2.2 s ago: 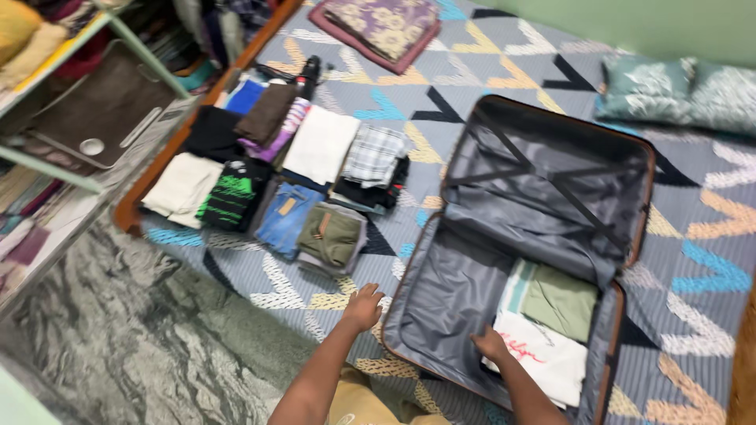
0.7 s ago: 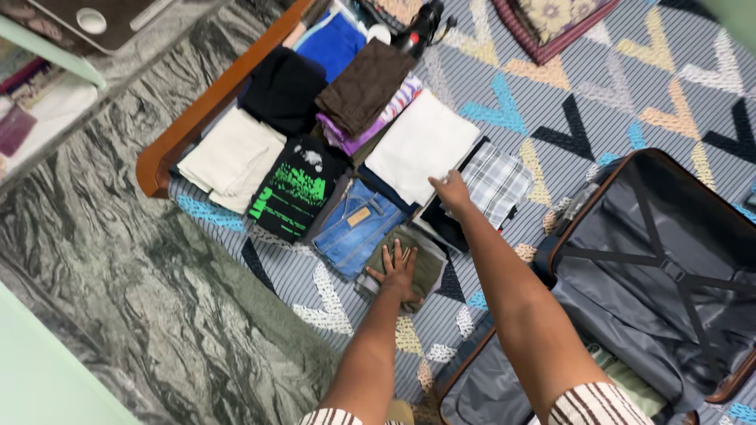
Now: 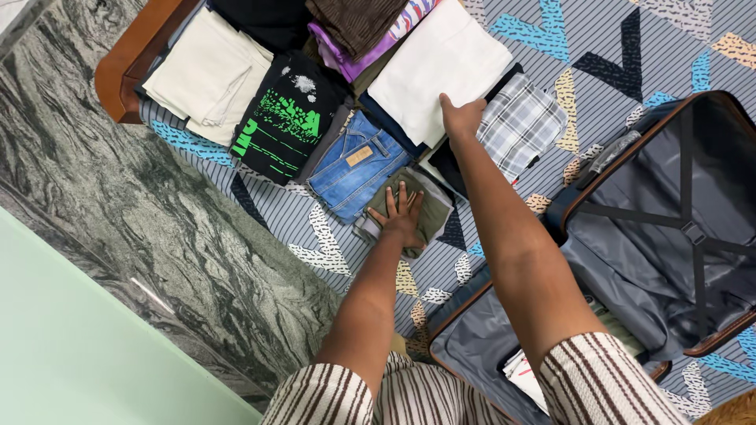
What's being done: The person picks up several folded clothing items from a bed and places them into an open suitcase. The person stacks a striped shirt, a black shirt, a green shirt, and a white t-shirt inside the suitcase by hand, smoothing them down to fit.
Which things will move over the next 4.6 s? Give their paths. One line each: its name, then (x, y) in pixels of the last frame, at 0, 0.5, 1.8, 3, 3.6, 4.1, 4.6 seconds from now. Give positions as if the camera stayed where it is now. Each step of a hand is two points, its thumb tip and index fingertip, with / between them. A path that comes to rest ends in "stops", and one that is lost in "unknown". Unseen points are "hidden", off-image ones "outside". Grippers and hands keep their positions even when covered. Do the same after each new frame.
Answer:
plain white folded garment: (439, 68) (441, 69) (436, 77) (564, 375) outside (573, 406) (560, 355)
light green folded shirt: (619, 331) (619, 331) (619, 331) (619, 331) (619, 331) (619, 331) (599, 335)
left hand: (424, 250)/(420, 191) (425, 247)/(420, 188) (428, 243)/(420, 186) (523, 323)/(525, 319) outside (520, 362)/(512, 336) (531, 350)/(527, 323)
right hand: (442, 98)/(475, 102) (446, 104)/(484, 94) (444, 90)/(463, 73) (515, 407)/(526, 378) outside (582, 379)/(565, 362) (564, 317)/(578, 322)

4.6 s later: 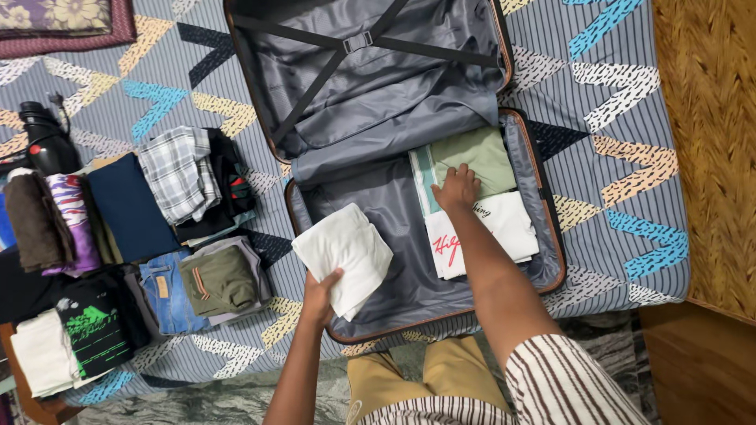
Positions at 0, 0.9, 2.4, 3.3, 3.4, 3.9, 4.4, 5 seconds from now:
plain white folded garment: (344, 257) (413, 202) (378, 211) (458, 160) stops
light green folded shirt: (475, 163) (492, 161) (474, 224) (470, 231) stops
left hand: (342, 272)/(336, 253) (412, 218)/(404, 194) (374, 223)/(363, 202) (432, 169)/(426, 158) (433, 167)/(428, 156) (431, 173)/(415, 151) (466, 172)/(457, 144) (459, 211)/(462, 196)
right hand: (434, 187)/(452, 174) (509, 172)/(509, 162) (451, 260)/(458, 236) (492, 157)/(497, 144) (496, 155)/(501, 142) (504, 164)/(511, 144) (470, 153)/(486, 124) (496, 216)/(502, 204)

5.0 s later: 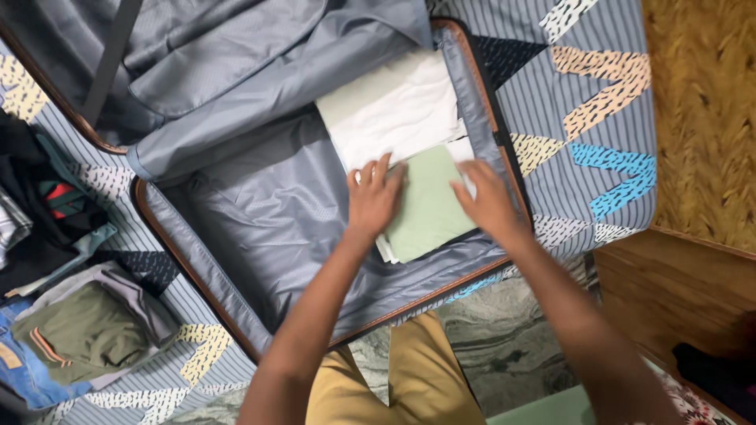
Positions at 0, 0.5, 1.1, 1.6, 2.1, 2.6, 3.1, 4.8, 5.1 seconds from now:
light green folded shirt: (428, 203) (429, 208) (405, 203) (298, 154) (301, 154) (294, 157) stops
left hand: (401, 182)/(400, 161) (422, 184)/(417, 168) (298, 192)/(350, 166) (293, 176)/(283, 159) (269, 157)/(260, 147) (282, 158)/(254, 137) (336, 157)/(314, 124) outside (427, 91)/(432, 65)
right hand: (451, 182)/(458, 163) (440, 195)/(458, 179) (438, 201)/(421, 172) (314, 144)/(319, 124) (325, 147)/(307, 120) (291, 154)/(293, 117) (363, 122)/(368, 110) (473, 28)/outside (531, 32)/(562, 2)

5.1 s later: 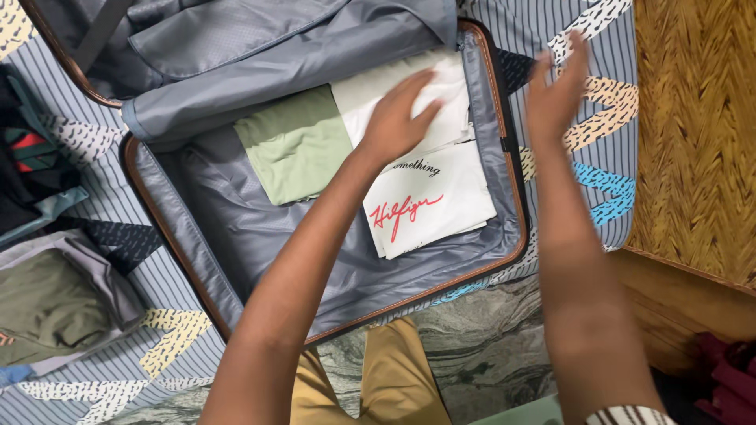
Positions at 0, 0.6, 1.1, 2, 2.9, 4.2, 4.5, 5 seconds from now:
dark olive folded shirt: (50, 307) (50, 307) (50, 307) (50, 307) (50, 307) outside (118, 369) (263, 299)
left hand: (439, 104)/(443, 80) (401, 181)/(396, 148) (317, 162)/(309, 137) (275, 158)/(257, 133) (62, 321)/outside outside outside (222, 279)/(219, 250)
right hand: (532, 62)/(561, 38) (389, 154)/(390, 123) (347, 160)/(355, 124) (279, 155)/(286, 127) (97, 302)/(81, 283) outside (183, 369)/(165, 337) (286, 302)/(290, 256)

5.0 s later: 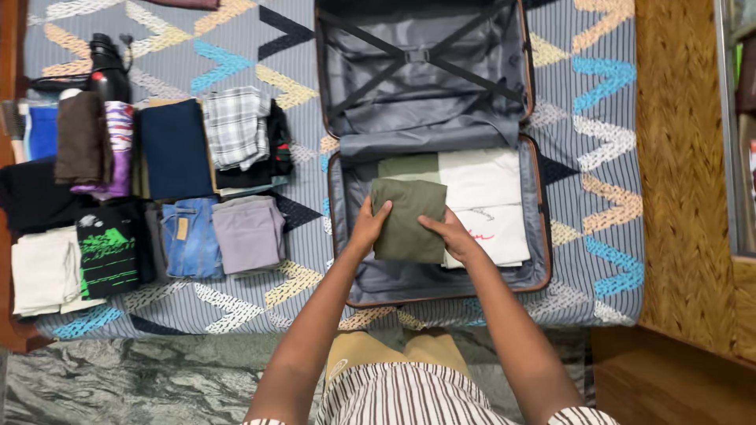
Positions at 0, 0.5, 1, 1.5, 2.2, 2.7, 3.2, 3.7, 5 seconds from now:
left hand: (389, 205)/(383, 195) (395, 223)/(385, 222) (400, 220)/(390, 214) (417, 224)/(409, 206) (416, 224)/(409, 205) (415, 224)/(409, 205) (415, 228)/(408, 208) (414, 217)/(407, 196) (413, 215)/(405, 194)
right hand: (427, 218)/(424, 205) (420, 231)/(430, 220) (428, 223)/(436, 210) (420, 224)/(428, 206) (420, 223)/(428, 205) (420, 225)/(428, 204) (420, 228)/(427, 208) (418, 216)/(423, 196) (417, 215)/(420, 197)

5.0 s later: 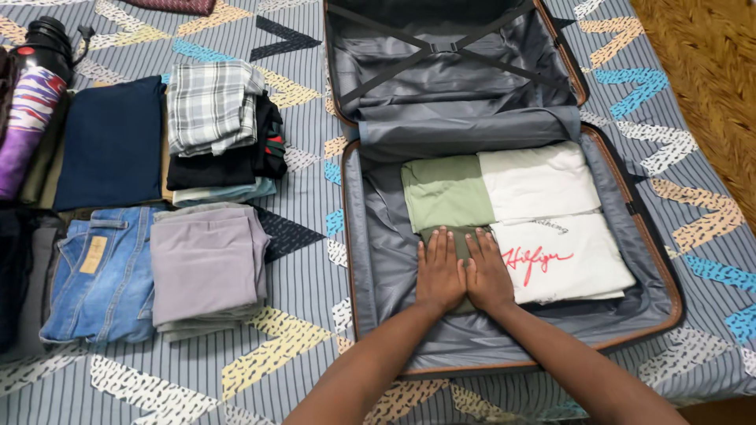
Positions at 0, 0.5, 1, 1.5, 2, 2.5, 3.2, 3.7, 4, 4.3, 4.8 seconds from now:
lavender-grey folded garment: (208, 264) (208, 264) (208, 264) (208, 264) (208, 264) (208, 264) (208, 264) (208, 264) (208, 264) (195, 252) (215, 223)
open grey-lined suitcase: (468, 132) (468, 132) (468, 132) (468, 132) (504, 249) (516, 270) (482, 199) stops
left hand: (462, 262)/(448, 234) (459, 257)/(445, 228) (455, 249)/(445, 221) (451, 243)/(440, 212) (431, 374)/(428, 348) (409, 360)/(385, 319) (429, 216)/(407, 188) (429, 229)/(417, 200) (301, 200)/(286, 177) (171, 251)/(142, 250) (209, 206)/(207, 198)
right hand: (468, 262)/(470, 236) (461, 255)/(468, 229) (451, 245)/(460, 220) (457, 230)/(460, 213) (504, 356)/(506, 336) (458, 365)/(464, 342) (427, 220)/(434, 193) (433, 214)/(441, 184) (377, 200)/(378, 166) (230, 248)/(225, 227) (220, 203)/(226, 203)

